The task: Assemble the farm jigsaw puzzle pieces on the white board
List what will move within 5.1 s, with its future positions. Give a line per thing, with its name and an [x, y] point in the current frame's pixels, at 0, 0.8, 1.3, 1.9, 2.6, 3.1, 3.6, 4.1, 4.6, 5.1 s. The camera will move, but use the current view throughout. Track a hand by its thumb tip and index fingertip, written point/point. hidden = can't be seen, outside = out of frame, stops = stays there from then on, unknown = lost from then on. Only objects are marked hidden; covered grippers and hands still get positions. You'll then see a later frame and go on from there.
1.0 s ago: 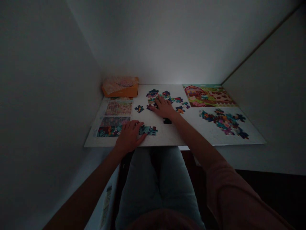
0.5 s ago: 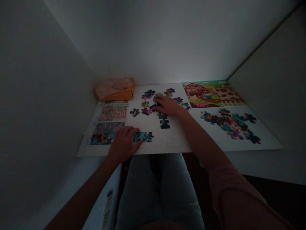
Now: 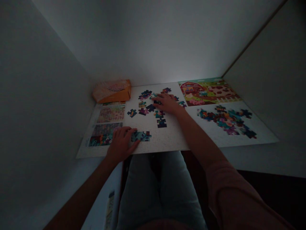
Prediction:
dark teal jigsaw piece: hidden hidden hidden hidden hidden [149, 102] [149, 101] [154, 94] [188, 98] [178, 104]
right hand: [154, 104]/[151, 99] [149, 102]/[149, 98] [160, 98]/[158, 96] [143, 104]/[142, 99] [144, 103]/[144, 99] [145, 106]/[145, 102] [146, 105]/[146, 100] [147, 95]/[147, 93] [180, 99]/[180, 99] [172, 108]/[170, 106]

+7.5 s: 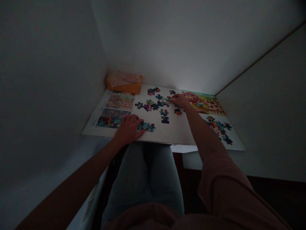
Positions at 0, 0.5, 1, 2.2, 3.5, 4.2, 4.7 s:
orange and teal jigsaw edge piece: [171, 98] [171, 100] hidden [160, 126] [161, 129] stops

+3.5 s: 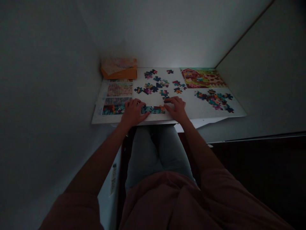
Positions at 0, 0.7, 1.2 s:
right hand: [164, 106]/[163, 101] [171, 99]/[172, 92] [169, 105]/[166, 103]

